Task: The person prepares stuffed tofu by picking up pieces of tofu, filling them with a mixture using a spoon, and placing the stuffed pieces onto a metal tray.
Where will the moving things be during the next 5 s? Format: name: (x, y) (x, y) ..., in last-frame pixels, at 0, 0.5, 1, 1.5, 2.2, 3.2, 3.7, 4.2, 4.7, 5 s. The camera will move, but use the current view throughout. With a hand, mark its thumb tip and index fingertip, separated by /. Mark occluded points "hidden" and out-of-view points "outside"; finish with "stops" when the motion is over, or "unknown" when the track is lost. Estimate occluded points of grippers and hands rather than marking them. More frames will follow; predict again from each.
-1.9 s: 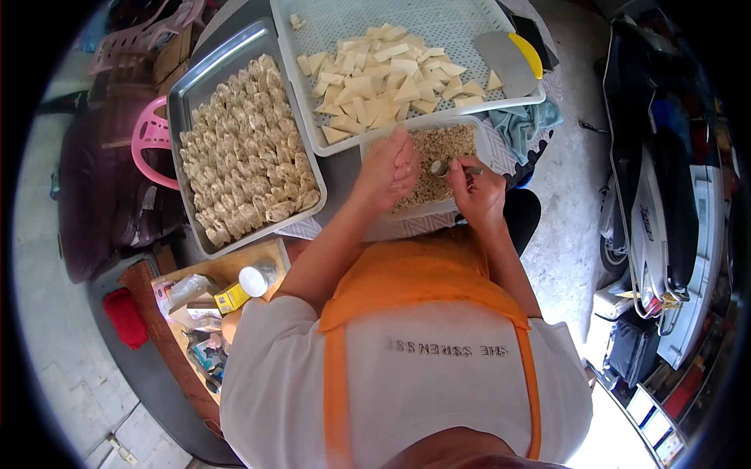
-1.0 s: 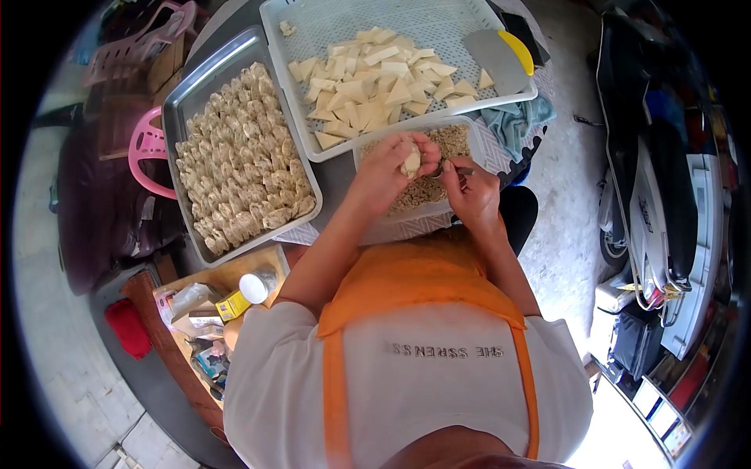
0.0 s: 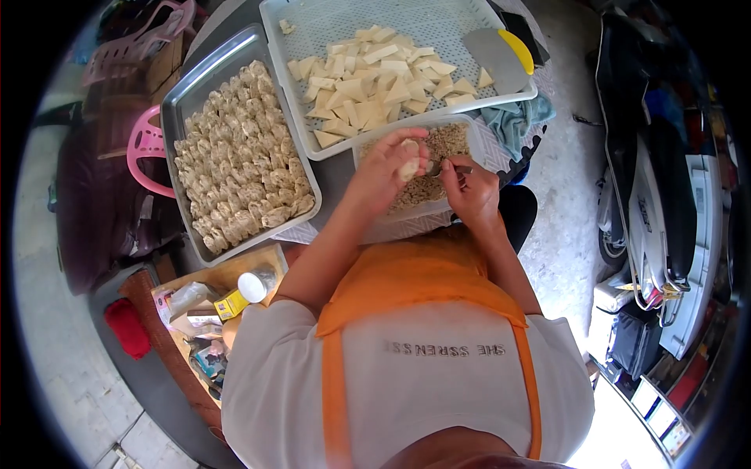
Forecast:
metal spoon: (447, 168) (447, 167) (446, 171) (465, 159) (455, 162) (451, 165) (450, 166) (443, 167) stops
stuffed tofu piece: (408, 161) (409, 161) (414, 157) (419, 154) (403, 167) (397, 158) (394, 166) (266, 143) (201, 138) (179, 138)
left hand: (409, 131)/(422, 139) (398, 129)/(416, 142) (391, 134)/(393, 159) (428, 166)/(425, 140) (405, 142)/(412, 158) (396, 130)/(409, 141) (395, 129)/(407, 159) (245, 92)/(257, 111) (178, 117)/(176, 112) (184, 128)/(184, 124)
right hand: (446, 164)/(449, 164) (445, 165)/(448, 164) (454, 165)/(453, 165) (490, 152)/(481, 154) (467, 156)/(460, 162) (456, 160)/(456, 161) (453, 161)/(455, 162) (450, 161)/(453, 173) (449, 158)/(450, 162) (450, 158)/(449, 163)

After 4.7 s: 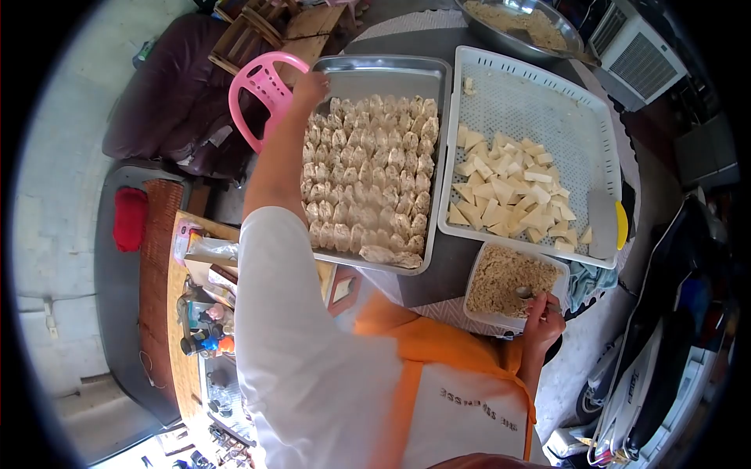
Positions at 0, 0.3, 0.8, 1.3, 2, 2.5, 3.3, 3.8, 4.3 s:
metal spoon: (533, 295) (533, 295) (535, 297) (536, 300) (541, 307) (532, 292) (553, 298) (546, 302) (556, 305)
stuffed tofu piece: (348, 131) (318, 109) (329, 108) stops
triangular tofu piece: (474, 138) (474, 138) (474, 138) (487, 140) (524, 271) (523, 276) (523, 274) (525, 281) (518, 280)
left hand: (326, 89)/(326, 82) (325, 103)/(326, 99) (449, 107)/(451, 102) (482, 144)/(489, 128) (525, 279)/(538, 261) (522, 280)/(540, 268) (519, 280)/(538, 271) (515, 285)/(537, 272) (522, 277)/(527, 278)
right hand: (543, 295)/(539, 297) (542, 295)/(538, 297) (542, 296)/(540, 300) (541, 297)/(543, 300) (542, 318)/(543, 314) (539, 305)/(537, 298) (571, 301)/(561, 297) (546, 298)/(546, 295) (563, 300)/(557, 303)

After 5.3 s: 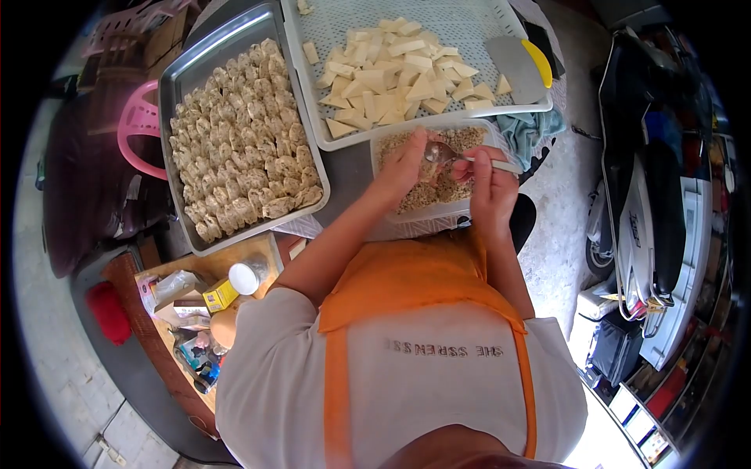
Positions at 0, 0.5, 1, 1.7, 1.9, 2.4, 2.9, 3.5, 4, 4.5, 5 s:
metal spoon: (459, 157) (469, 160) (473, 159) (470, 160) (471, 162) (490, 162) (459, 164) (487, 155) (456, 168) stops
triangular tofu piece: (427, 165) (425, 161) (428, 161) (434, 162) (428, 172) (423, 171) (426, 166) hidden hidden (177, 104) (168, 126)
left hand: (415, 126)/(441, 142) (413, 125)/(440, 146) (436, 142)/(433, 173) (445, 146)/(459, 162) (438, 145)/(450, 162) (429, 143)/(439, 165) (417, 126)/(439, 148) (431, 153)/(432, 164) (271, 76)/(279, 89) (169, 93)/(171, 88) (171, 111)/(177, 105)
right hand: (488, 153)/(471, 155) (493, 156)/(478, 158) (495, 153)/(482, 155) (482, 156)/(473, 163) (484, 156)/(474, 161) (524, 161)/(507, 159) (474, 162)/(465, 163) (514, 156)/(499, 156) (470, 159)/(464, 166) stops

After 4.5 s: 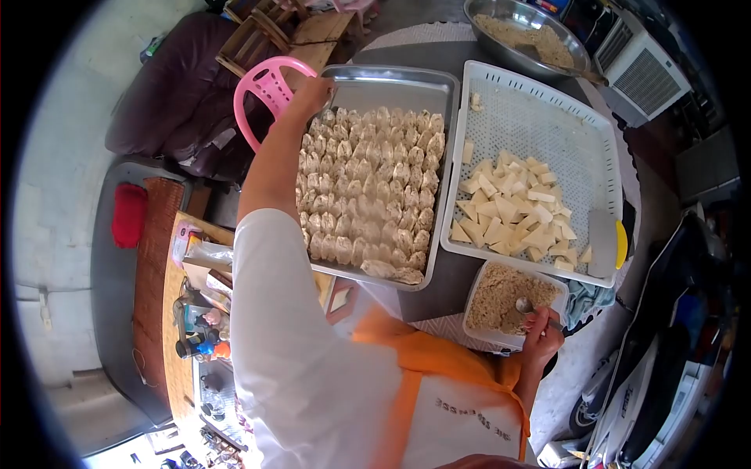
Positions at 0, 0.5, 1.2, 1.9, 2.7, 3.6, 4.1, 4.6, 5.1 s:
metal spoon: (530, 311) (532, 310) (536, 314) (546, 319) (545, 320) (541, 330) (530, 317) (523, 305) (549, 317)
triangular tofu piece: (327, 108) (308, 121) hidden hidden hidden hidden hidden hidden hidden
triangular tofu piece: (468, 151) (468, 151) hidden hidden hidden (524, 296) (523, 301) (520, 286) (522, 300)
left hand: (327, 93)/(331, 90) (318, 109)/(326, 108) (473, 159)/(473, 156) (473, 158)/(478, 156) (482, 160)/(483, 155) (521, 301)/(542, 285) (517, 302)/(541, 294) (521, 286)/(535, 280) (516, 305)/(539, 297)
right hand: (545, 311)/(537, 313) (545, 312)/(537, 314) (544, 314)/(539, 318) (541, 319)/(539, 318) (542, 318)/(539, 323) (546, 339)/(541, 336) (536, 326)/(534, 320) (516, 304)/(503, 305) (560, 319)/(551, 314)

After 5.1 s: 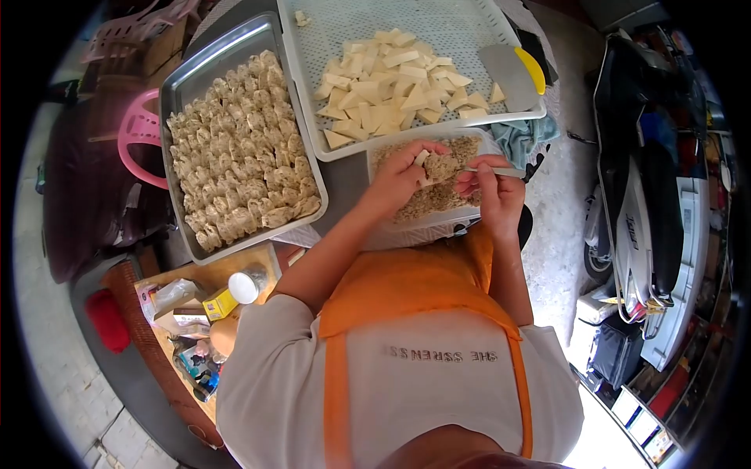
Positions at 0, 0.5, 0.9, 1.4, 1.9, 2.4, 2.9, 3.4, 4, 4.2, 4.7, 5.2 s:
metal spoon: (467, 170) (456, 179) (479, 173) (452, 179) (469, 179) (456, 180) (465, 179) (463, 180) (476, 179) (480, 172) (457, 172) (490, 166)
triangular tofu piece: (425, 166) (437, 169) (427, 167) (424, 165) (435, 170) (440, 173) (434, 178) (441, 179) (423, 173) stops
left hand: (422, 175)/(445, 155) (434, 165)/(442, 157) (417, 144)/(440, 150) (409, 135)/(438, 144) (431, 166)/(432, 173) (442, 168)/(432, 192) (445, 178)/(437, 189) (444, 173)/(435, 192) (427, 146)/(442, 161) (432, 158)/(444, 171) (414, 144)/(436, 155) (415, 139)/(421, 171)
right hand: (481, 165)/(469, 166) (449, 166)/(453, 165) (500, 163)/(488, 168) (472, 170)/(460, 173) (490, 169)/(479, 172) (460, 173)/(456, 186) (471, 169)/(464, 180) (471, 169)/(464, 176) (484, 172)/(477, 177) (496, 172)/(485, 176) (473, 170)/(461, 172) (523, 166)/(508, 165)

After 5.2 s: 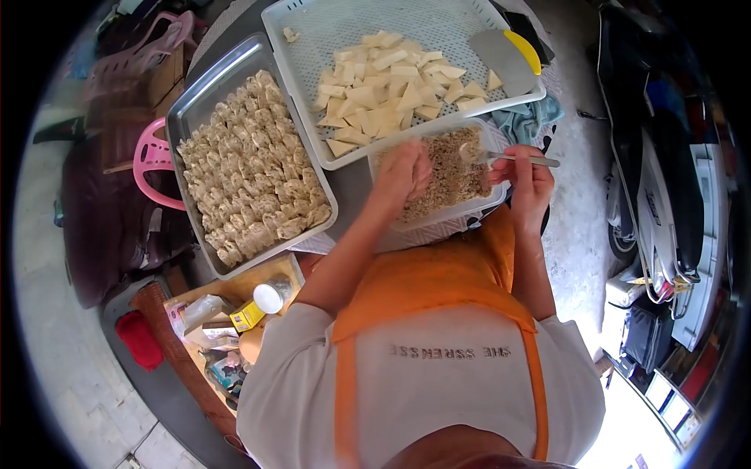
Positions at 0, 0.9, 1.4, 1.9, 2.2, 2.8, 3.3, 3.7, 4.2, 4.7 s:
metal spoon: (490, 155) (470, 170) (482, 160) (464, 166) (464, 167) (460, 167) (459, 167) (465, 168) stops
left hand: (411, 138)/(421, 169) (438, 157)/(442, 143) (429, 151)/(437, 155) (425, 149)/(424, 177) (437, 149)/(446, 169) (407, 140)/(440, 156) (410, 140)/(443, 161) (432, 155)/(435, 174) (437, 159)/(434, 188) (433, 154)/(438, 143)
right hand: (523, 151)/(508, 151) (485, 161)/(471, 168) (504, 152)/(491, 155) (477, 159)/(470, 162) (480, 159)/(471, 163) (483, 160)/(471, 166) (473, 162)/(465, 166) (488, 155)/(479, 163) (478, 158)/(473, 169) (482, 160)/(468, 166)

